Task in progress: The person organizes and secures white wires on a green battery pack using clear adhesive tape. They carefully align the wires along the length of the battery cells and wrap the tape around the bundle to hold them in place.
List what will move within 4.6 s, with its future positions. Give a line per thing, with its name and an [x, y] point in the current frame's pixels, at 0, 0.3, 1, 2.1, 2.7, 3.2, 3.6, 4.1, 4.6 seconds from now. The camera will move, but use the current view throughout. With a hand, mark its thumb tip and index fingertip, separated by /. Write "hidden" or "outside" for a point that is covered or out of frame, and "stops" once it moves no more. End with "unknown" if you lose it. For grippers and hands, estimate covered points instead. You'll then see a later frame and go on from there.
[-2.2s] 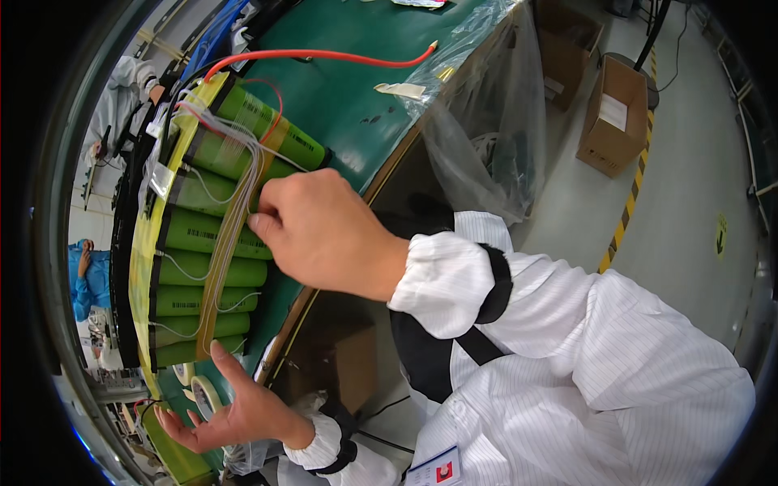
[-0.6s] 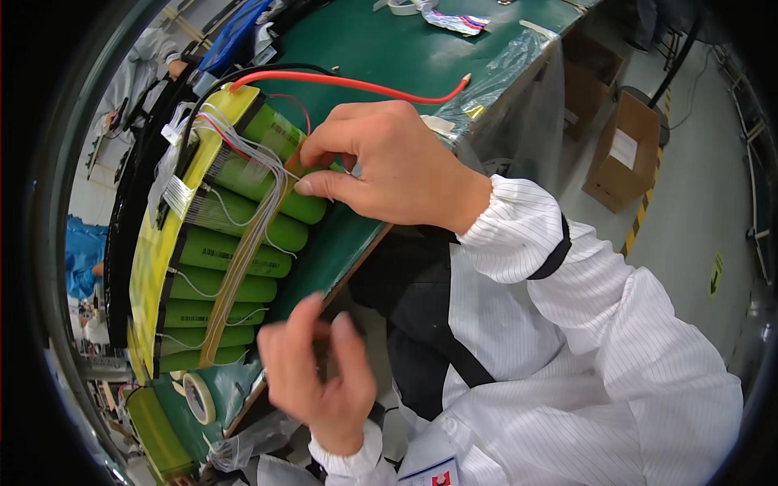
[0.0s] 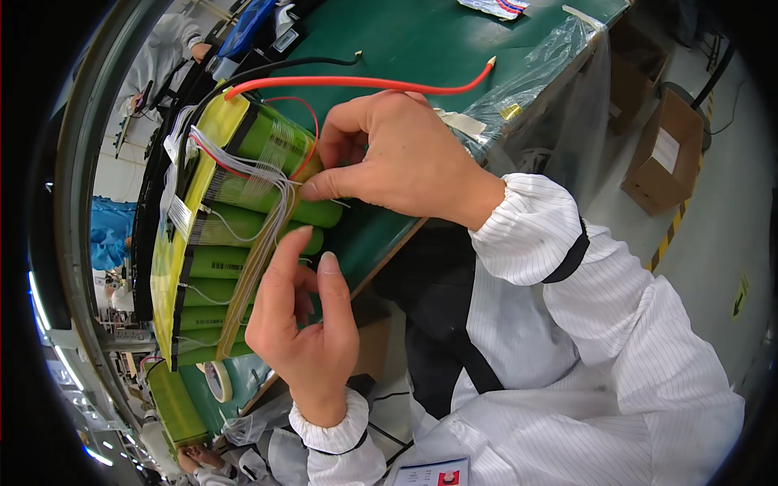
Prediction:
left hand: [323, 259]/[314, 243] [298, 227]/[283, 225] [296, 200]/[278, 211] [293, 208]/[271, 208] [390, 298]/[379, 300] [363, 308]/[352, 310] [341, 343]/[333, 344] [253, 372]/[244, 371] [219, 337]/[204, 319]
right hand: [315, 193]/[336, 167] [321, 192]/[321, 173] [327, 190]/[330, 178] [321, 195]/[324, 180] [327, 179]/[338, 160] [324, 182]/[340, 156] [315, 191]/[364, 154] [315, 185]/[360, 122] [312, 187]/[291, 71]

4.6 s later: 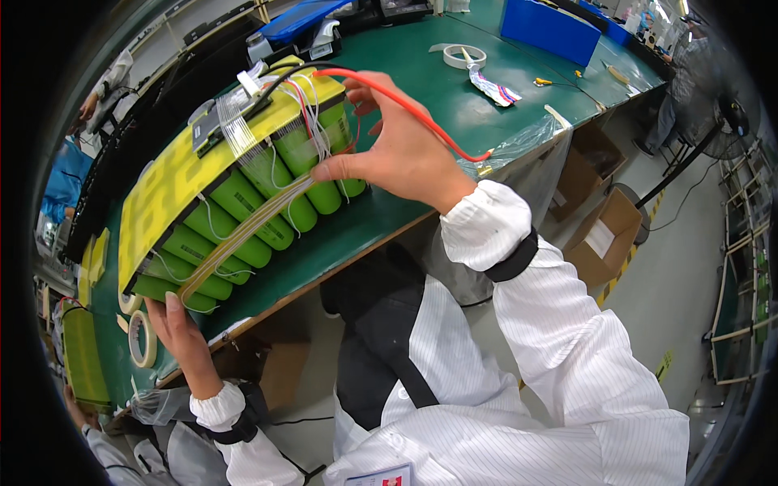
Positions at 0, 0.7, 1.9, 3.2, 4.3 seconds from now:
left hand: [160, 295]/[147, 273] [162, 314]/[147, 288] [132, 315]/[127, 279] [150, 291]/[97, 290] [269, 178]/[269, 139]
right hand: [320, 178]/[340, 82] [332, 181]/[342, 87] [342, 182]/[380, 131] [323, 184]/[375, 128] [325, 179]/[373, 124]

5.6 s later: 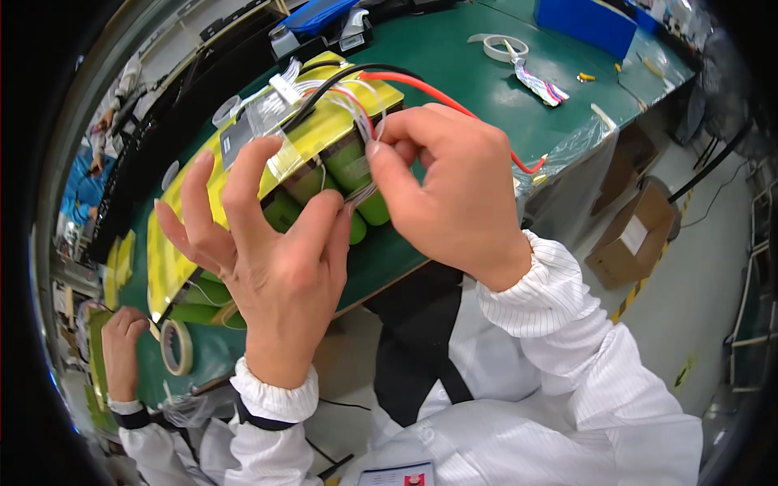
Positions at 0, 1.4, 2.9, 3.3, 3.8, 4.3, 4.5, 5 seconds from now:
left hand: [330, 215]/[325, 210] [189, 331]/[177, 327] [173, 300]/[160, 276] [180, 299]/[163, 279] [211, 309]/[175, 300] [257, 286]/[173, 297] [258, 293]/[176, 299] [205, 340]/[198, 337]
right hand: [374, 151]/[383, 140] [365, 178]/[402, 121] [387, 209]/[417, 193] [313, 218]/[358, 215] [402, 241]/[425, 246] [425, 225]/[448, 236] [435, 219]/[457, 233] [411, 247]/[431, 253]

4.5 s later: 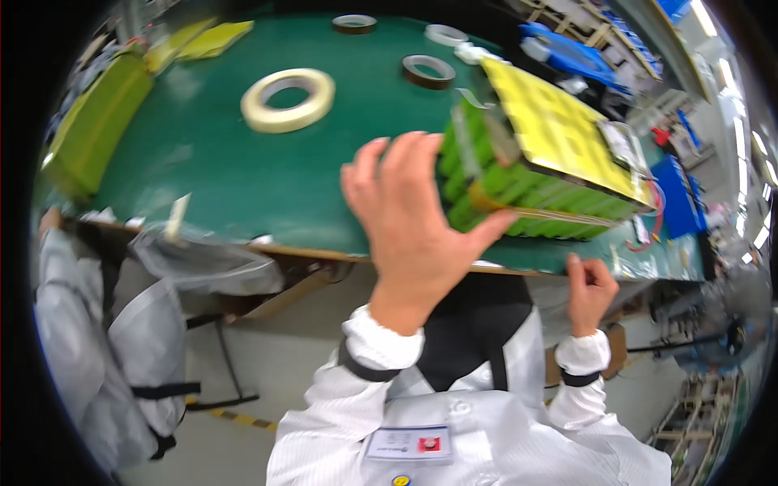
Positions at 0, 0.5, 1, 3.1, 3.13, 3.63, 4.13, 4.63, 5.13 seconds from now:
roll of clear filament tape: [288, 100] [288, 100] [288, 100] [288, 100] [288, 100] [255, 61] hidden [609, 294] [610, 309]
left hand: [500, 211]/[436, 135] [382, 197]/[369, 186] [441, 209]/[411, 150] [216, 130]/[226, 97] [224, 128]/[238, 94] [215, 90]/[227, 75] unknown
right hand: [574, 255]/[577, 272] [559, 261]/[565, 273] [497, 249]/[512, 257] [647, 225]/[646, 223] [644, 224]/[643, 221] [663, 302]/[663, 289] [511, 434]/[499, 417] [622, 317]/[624, 263] [627, 315]/[643, 294]

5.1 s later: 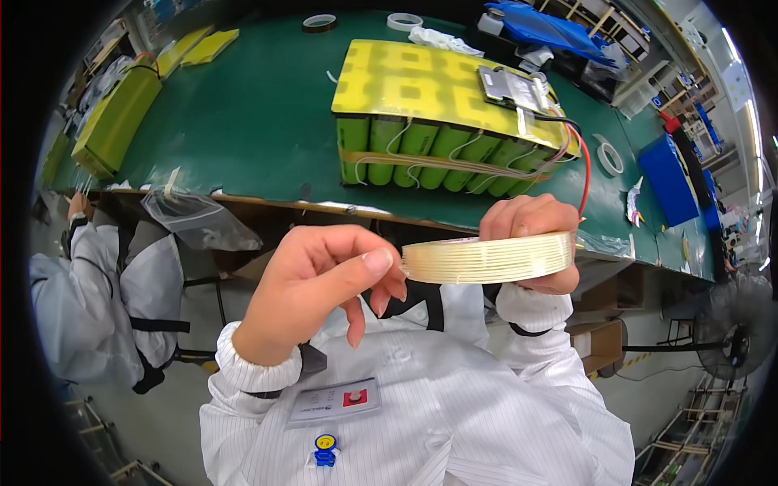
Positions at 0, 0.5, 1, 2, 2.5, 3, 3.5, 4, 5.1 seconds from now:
roll of clear filament tape: [486, 259] [478, 263] [501, 284] [493, 280] [461, 271] [452, 272] [437, 260] [405, 288] [394, 284]
left hand: [384, 252]/[396, 271] [386, 254]/[389, 267] [352, 269]/[348, 281] [400, 257]/[412, 264] [320, 251]/[318, 259] [301, 243]/[295, 248] [286, 190]/[287, 193] [340, 146]/[340, 142] [358, 132]/[353, 131]
right hand: [519, 272]/[521, 243] [510, 276]/[500, 249] [502, 305]/[484, 278] [503, 318]/[497, 279] [435, 332]/[427, 279] [443, 325]/[448, 294] [430, 322]/[442, 276] [368, 340]/[399, 300] [336, 331]/[390, 303]

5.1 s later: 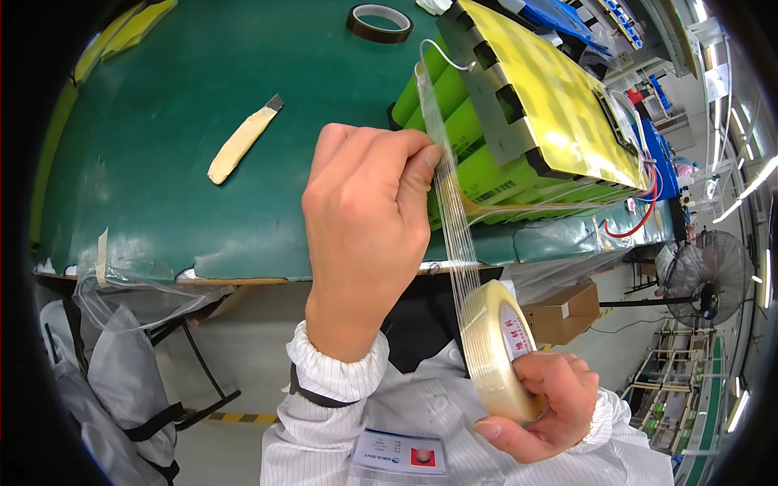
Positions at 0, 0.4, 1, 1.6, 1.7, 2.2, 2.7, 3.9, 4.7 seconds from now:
roll of clear filament tape: [501, 352] [503, 351] [517, 340] [577, 301] [596, 307] [626, 272] [616, 301] [629, 220] hidden
left hand: [432, 148]/[420, 145] [428, 151]/[410, 154] [404, 244]/[426, 168] [419, 231]/[403, 151] [414, 228]/[398, 150] [342, 219]/[324, 149] [491, 331]/[493, 195] [218, 133]/[225, 60] [413, 210]/[425, 163]
right hand: [463, 430]/[518, 381] [468, 426]/[520, 377] [491, 406]/[525, 360] [561, 344]/[584, 299] [589, 345]/[600, 287] [629, 296]/[630, 283] [620, 322]/[617, 299] [623, 249]/[620, 215] [642, 314]/[646, 304]

